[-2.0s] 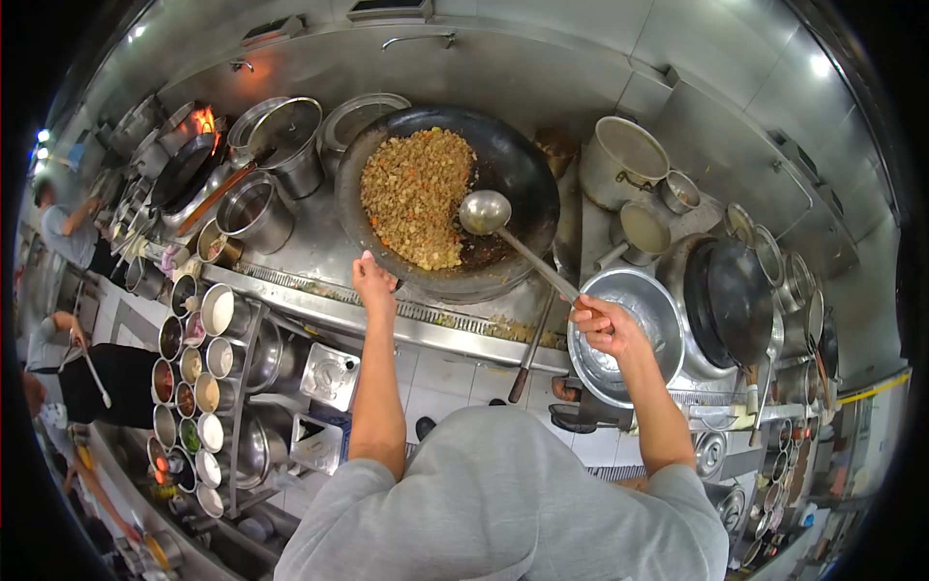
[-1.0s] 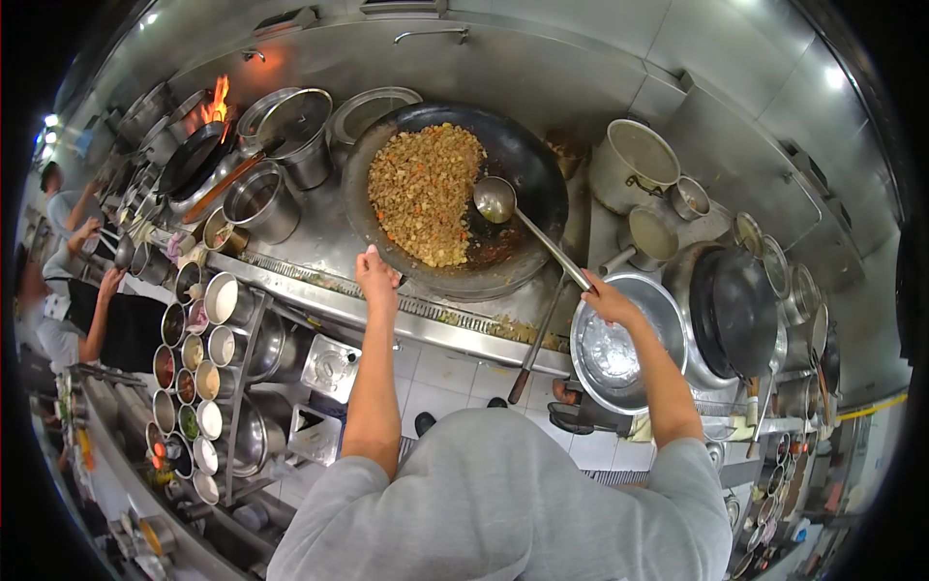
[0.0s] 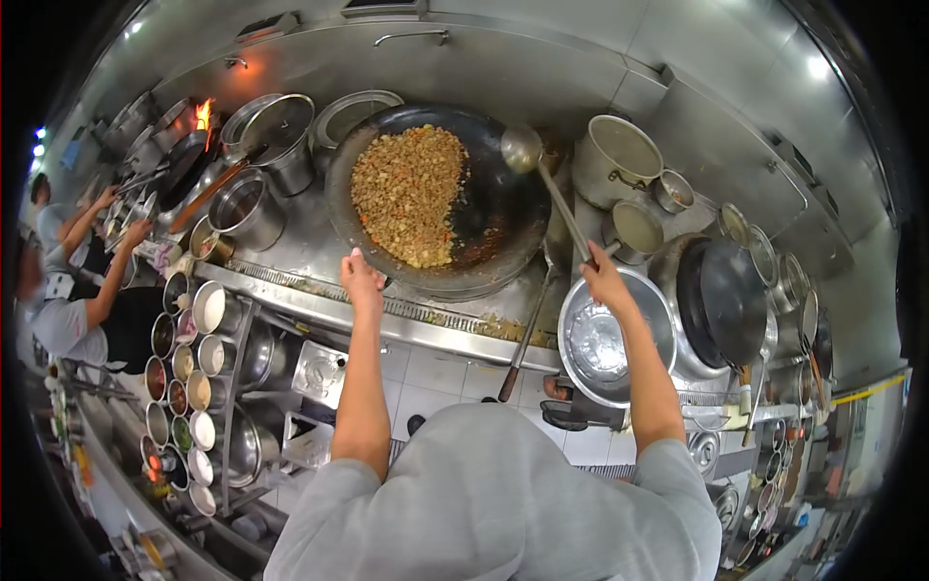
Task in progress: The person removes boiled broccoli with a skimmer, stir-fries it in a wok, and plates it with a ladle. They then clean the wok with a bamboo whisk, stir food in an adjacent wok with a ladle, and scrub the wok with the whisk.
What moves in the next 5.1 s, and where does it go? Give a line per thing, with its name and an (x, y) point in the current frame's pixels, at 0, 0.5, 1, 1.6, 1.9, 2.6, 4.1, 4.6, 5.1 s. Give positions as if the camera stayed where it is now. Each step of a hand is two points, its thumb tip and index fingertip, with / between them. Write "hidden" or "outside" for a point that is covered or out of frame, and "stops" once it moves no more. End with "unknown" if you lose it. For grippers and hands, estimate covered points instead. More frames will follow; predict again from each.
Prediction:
steel ladle with wooden grip: (553, 192) (514, 245) (591, 154) (521, 218) (514, 229) (599, 156) (598, 154) (511, 259) (488, 270)
right hand: (581, 266)/(590, 242) (567, 299)/(564, 277) (586, 222)/(605, 195) (566, 276)/(567, 246) (575, 286)/(571, 257) (607, 234)/(623, 205) (595, 225)/(610, 206) (539, 300)/(535, 294) (515, 306)/(508, 311)

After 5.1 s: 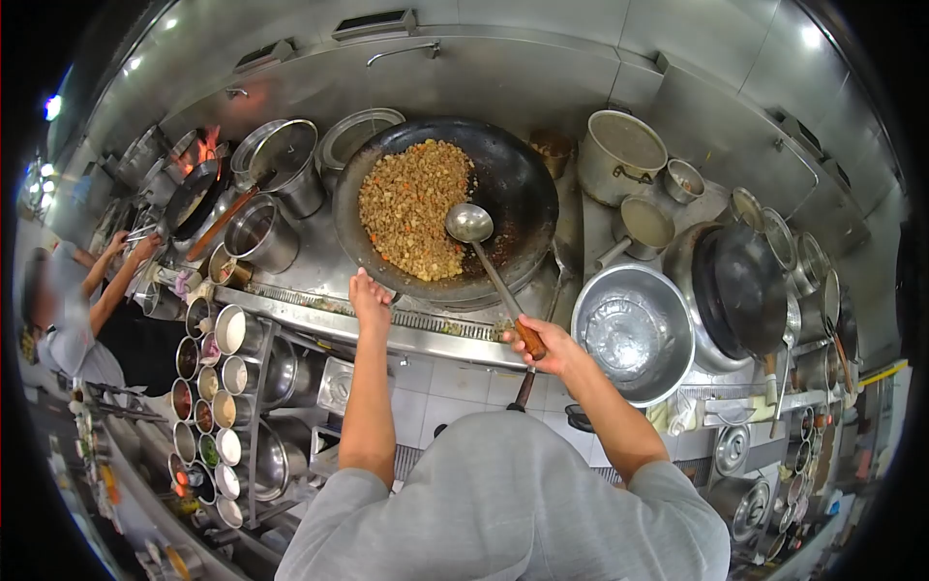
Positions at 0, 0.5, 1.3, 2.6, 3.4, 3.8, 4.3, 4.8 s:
long steel ladle: (785, 363) (785, 363) (785, 363) (785, 363) (790, 385) (820, 318) (822, 301) (861, 376)
left hand: (359, 264)/(365, 278) (367, 266)/(369, 275) (363, 298)/(346, 285) outside/(699, 579) (783, 463)/(781, 458) (795, 428)/(792, 421) (791, 428)/(790, 417) (771, 380)/(778, 361)
right hand: (521, 311)/(515, 317) (538, 304)/(526, 314) (570, 387)/(559, 370) outside (778, 421)/(774, 420) (808, 337)/(804, 336) (806, 301)/(807, 305) (842, 369)/(840, 367)

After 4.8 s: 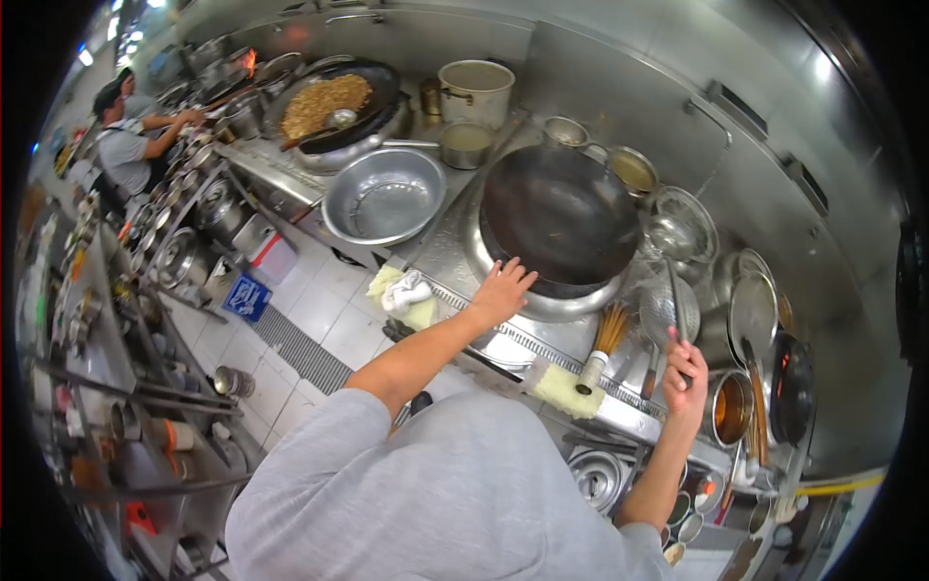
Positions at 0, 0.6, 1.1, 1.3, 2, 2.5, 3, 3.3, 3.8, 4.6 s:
long steel ladle: (675, 293) (638, 357) (641, 366) stops
bamboo wok whisk: (602, 346) (602, 346) (612, 342) (660, 328) (571, 228) (561, 216) (548, 245) (589, 200) (576, 274) (531, 307)
empty black wok: (559, 215) (554, 219) (556, 214) (557, 216) (553, 214) (555, 212) (553, 213) (553, 213) (553, 213) (529, 248)
left hand: (525, 297)/(535, 268) (525, 287)/(532, 270) (545, 292)/(550, 280) (533, 306)/(549, 278) (533, 291)/(546, 277) (524, 301)/(538, 275) (482, 309)/(492, 283) (405, 293)/(407, 266) (512, 304)/(524, 283) (508, 315)/(496, 313)
right hand: (688, 339)/(676, 327) (609, 400)/(630, 392) (607, 357)/(599, 362) (642, 355)/(640, 352) (588, 236)/(593, 223) (562, 234)/(577, 222) (558, 268)/(573, 247) (589, 220)/(608, 200) (602, 285)/(593, 269) (562, 337)/(565, 310)

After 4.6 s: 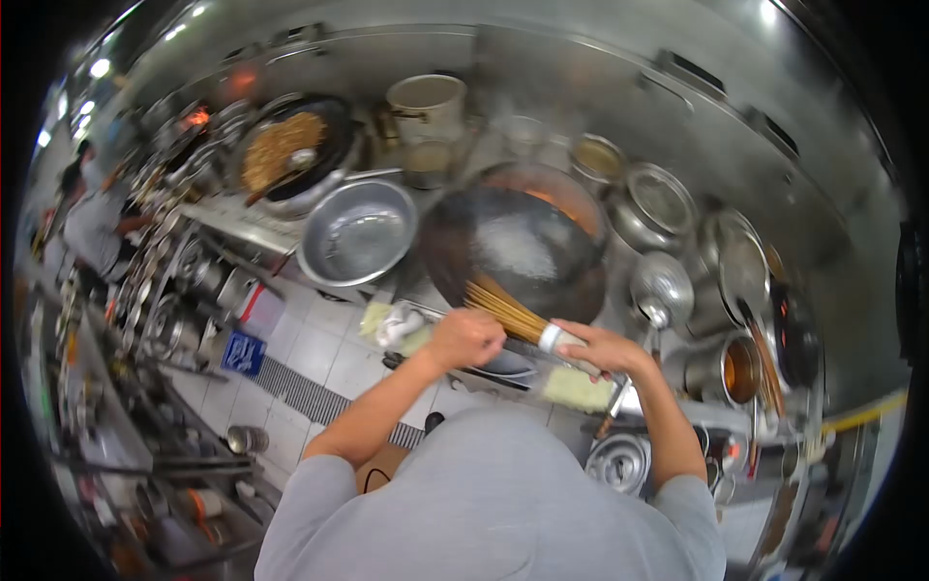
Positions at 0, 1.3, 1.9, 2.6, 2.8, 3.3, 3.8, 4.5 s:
long steel ladle: (637, 357) (637, 357) (637, 357) (637, 357) (637, 357) (637, 357) (637, 357) (741, 324)
bamboo wok whisk: (524, 322) (638, 303) (507, 227) (538, 273) (554, 285) (516, 287) (583, 346) (583, 346)
empty black wok: (511, 261) (541, 223) (538, 238) (558, 227) (549, 228) (558, 229) (537, 238) (542, 225)
left hand: (503, 335)/(491, 336) (490, 277)/(486, 265) (488, 243)/(491, 267) (520, 263)/(501, 283) (501, 238)/(488, 261) (514, 253)/(500, 274) (458, 268)/(467, 279) (501, 367)/(509, 356)
right hand: (559, 347)/(558, 318) (618, 327)/(626, 320) (532, 265)/(537, 228) (549, 299)/(558, 285) (560, 329)/(576, 296) (545, 327)/(553, 295) (592, 369)/(604, 360) (678, 359)/(676, 365)

